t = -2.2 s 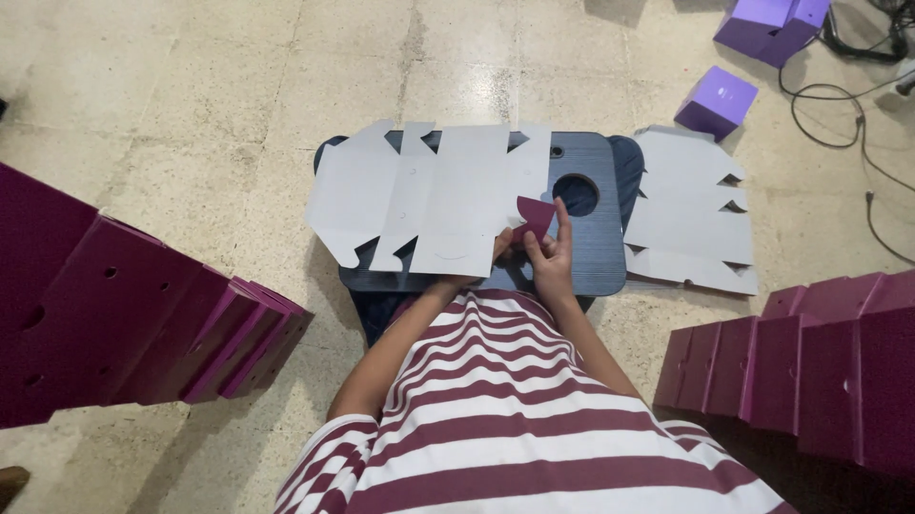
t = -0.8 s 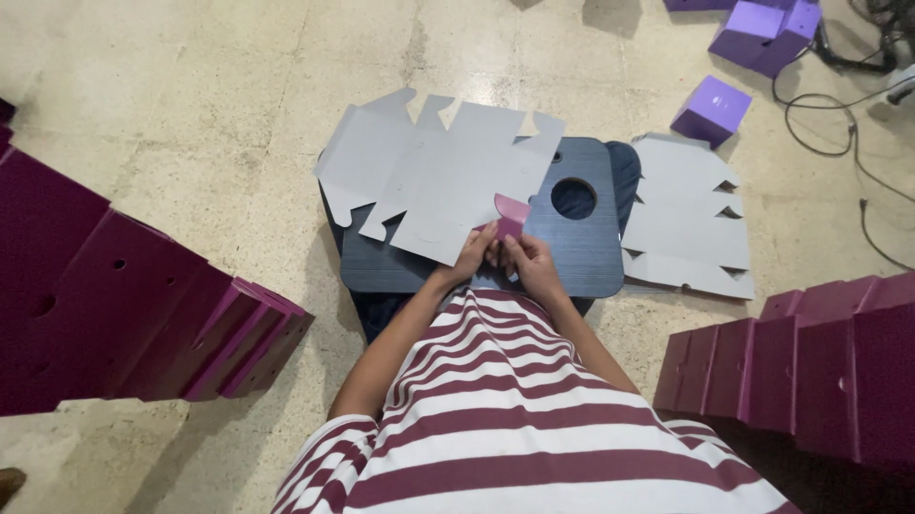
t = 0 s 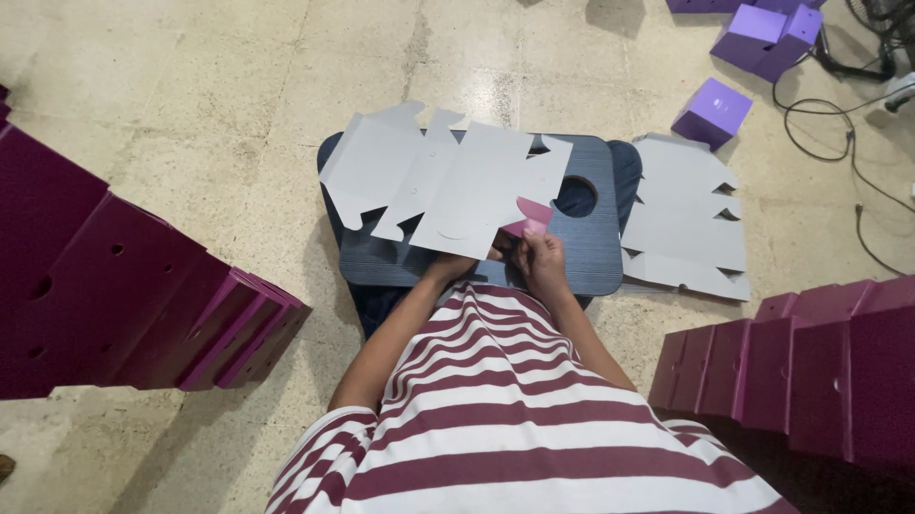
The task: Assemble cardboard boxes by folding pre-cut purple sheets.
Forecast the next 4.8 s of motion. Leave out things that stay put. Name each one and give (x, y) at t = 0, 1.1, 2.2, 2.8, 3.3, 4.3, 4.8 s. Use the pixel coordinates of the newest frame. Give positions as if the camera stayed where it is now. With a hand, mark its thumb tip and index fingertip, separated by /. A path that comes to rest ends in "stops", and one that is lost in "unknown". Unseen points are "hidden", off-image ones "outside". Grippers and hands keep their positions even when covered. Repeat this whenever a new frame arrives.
purple and white pre-cut cardboard sheet: (443, 180) (466, 173) (469, 179) (478, 179) (488, 184) (497, 185) (505, 186)
left hand: (506, 238)/(513, 240) (517, 220)/(510, 251) (519, 227)/(517, 247) (504, 218)/(507, 248) (500, 215)/(502, 241) (488, 208)/(508, 243) (509, 218)/(512, 250)

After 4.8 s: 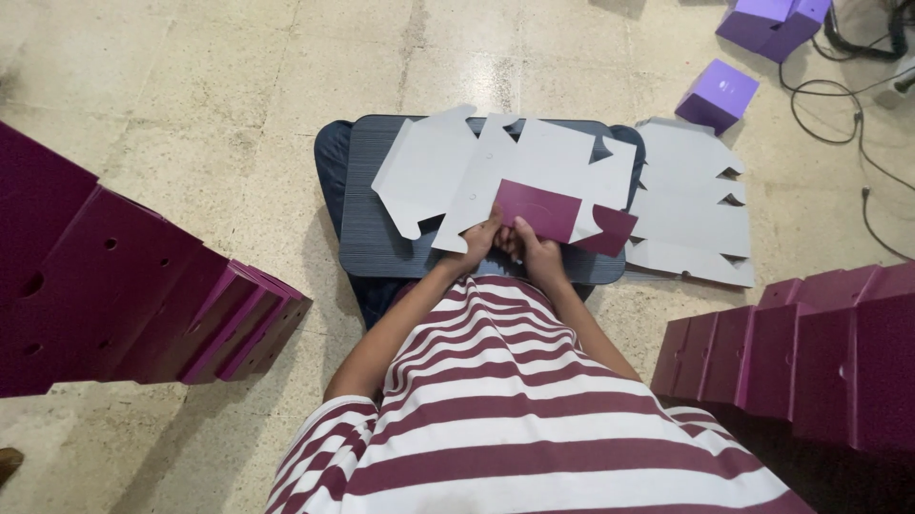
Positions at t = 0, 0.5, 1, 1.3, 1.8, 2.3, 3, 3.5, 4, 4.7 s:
purple and white pre-cut cardboard sheet: (506, 176) (508, 176) (521, 176) (527, 176) (523, 175) (524, 173) (534, 172) (538, 174) (542, 179) (547, 174)
left hand: (511, 208)/(514, 240) (511, 207)/(506, 237) (519, 221)/(509, 211) (513, 228)/(517, 220) (514, 216)/(518, 221) (497, 205)/(515, 224) (509, 208)/(517, 232) (506, 203)/(515, 228) (517, 207)/(519, 231) (516, 205)/(512, 236)
right hand: (519, 219)/(512, 236) (522, 220)/(518, 239) (527, 215)/(520, 226) (534, 216)/(516, 225) (537, 212)/(528, 225) (537, 210)/(527, 222) (527, 215)/(519, 229) (528, 216)/(524, 229) (534, 214)/(523, 234) (519, 219)/(511, 240)

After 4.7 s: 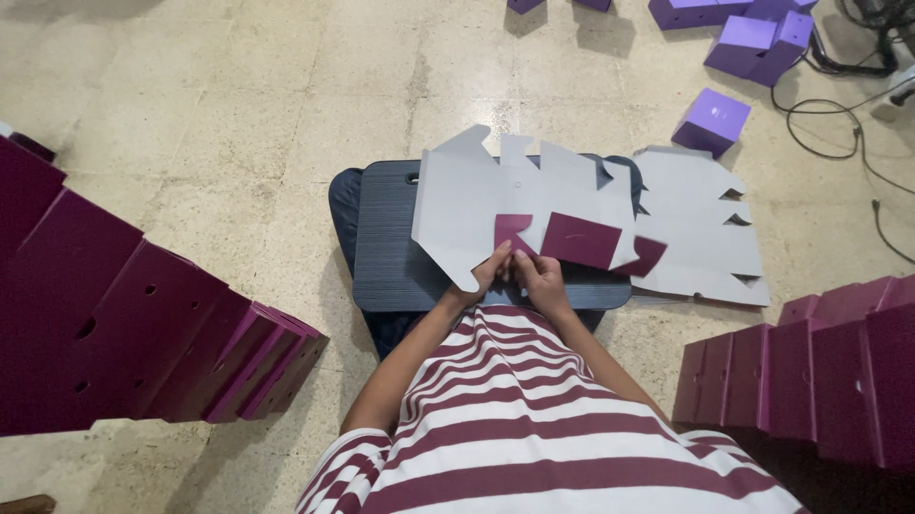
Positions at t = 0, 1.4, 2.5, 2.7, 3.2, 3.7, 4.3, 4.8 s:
purple and white pre-cut cardboard sheet: (540, 207) (551, 204) (564, 205) (561, 201) (583, 204) (575, 209) (579, 213) (587, 212)
left hand: (512, 237)/(511, 268) (500, 235)/(498, 270) (510, 247)/(511, 265) (506, 245)/(512, 261) (504, 242)/(516, 268) (503, 240)/(512, 264) (489, 230)/(501, 258) (489, 229)/(500, 256)
right hand: (517, 251)/(511, 272) (530, 244)/(523, 259) (525, 248)/(523, 258) (521, 247)/(519, 262) (540, 243)/(532, 257) (528, 241)/(513, 261) (515, 246)/(510, 270) (527, 244)/(518, 261)

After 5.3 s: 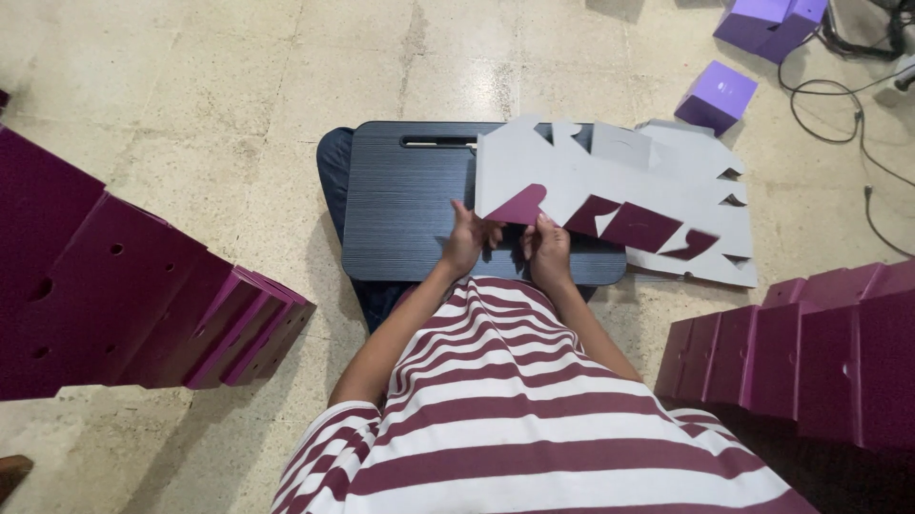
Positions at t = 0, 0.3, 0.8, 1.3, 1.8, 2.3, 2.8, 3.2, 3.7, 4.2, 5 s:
purple and white pre-cut cardboard sheet: (593, 186) (544, 165) (465, 155) (459, 149) (467, 156) (481, 150) (496, 152) (501, 154) (504, 150) (507, 151) (474, 153)
left hand: (449, 199)/(504, 221) (502, 238)/(508, 229) (531, 243)/(522, 253) (505, 216)/(501, 250) (504, 220)/(503, 247) (505, 219)/(503, 247) (503, 218)/(494, 250) (492, 205)/(492, 236) (499, 209)/(509, 235) (505, 214)/(508, 243) (508, 222)/(507, 246)
right hand: (541, 213)/(526, 232) (537, 218)/(528, 243) (515, 226)/(531, 197) (508, 223)/(506, 236) (521, 221)/(520, 238) (531, 217)/(527, 237) (529, 219)/(514, 237) (537, 213)/(520, 235) (541, 212)/(528, 234) (520, 213)/(509, 241) (533, 209)/(524, 217)

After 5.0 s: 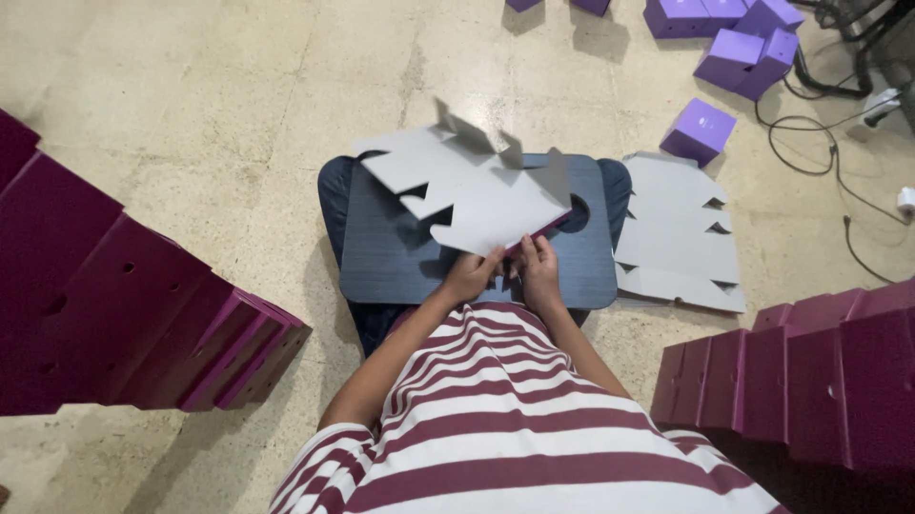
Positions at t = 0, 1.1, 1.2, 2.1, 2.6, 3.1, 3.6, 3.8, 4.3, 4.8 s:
purple and white pre-cut cardboard sheet: (469, 183) (444, 198) (441, 201) (433, 234) (436, 226) (431, 235) (449, 237) (445, 234) (439, 226) (440, 221)
left hand: (502, 247)/(501, 271) (507, 267)/(502, 274) (516, 267)/(510, 265) (537, 267)/(505, 234) (473, 268)/(455, 243) (455, 304)/(445, 289) (510, 265)/(497, 272) (509, 265)/(498, 278) (500, 254)/(496, 277) (509, 225)/(505, 231)
right hand: (525, 236)/(518, 243) (521, 237)/(533, 239) (521, 232)/(530, 235) (530, 251)/(525, 248) (536, 236)/(531, 230) (510, 277)/(526, 243) (536, 272)/(544, 254) (527, 280)/(538, 257) (529, 275)/(532, 247) (533, 251)/(521, 252)

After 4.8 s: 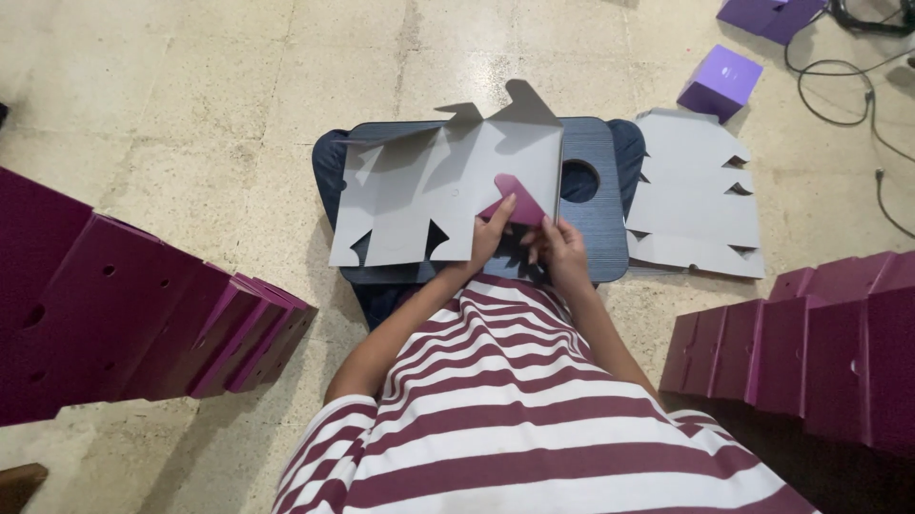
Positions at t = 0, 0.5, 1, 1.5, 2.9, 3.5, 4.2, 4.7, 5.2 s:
purple and white pre-cut cardboard sheet: (446, 190) (450, 196) (449, 181) (457, 172) (467, 177) (460, 190) (481, 189) (480, 181) (495, 186)
left hand: (520, 192)/(515, 198) (528, 207)/(526, 222) (533, 209)/(531, 229) (511, 195)/(524, 229) (520, 196)/(531, 230) (512, 204)/(524, 238) (504, 228)/(501, 204) (506, 198)/(509, 219) (521, 201)/(521, 221)
right hand: (546, 219)/(533, 220) (555, 210)/(545, 221) (549, 214)/(540, 227) (547, 213)/(528, 236) (552, 205)/(540, 228) (558, 218)/(540, 235) (564, 218)/(559, 230) (561, 210)/(554, 223) (534, 210)/(520, 230)

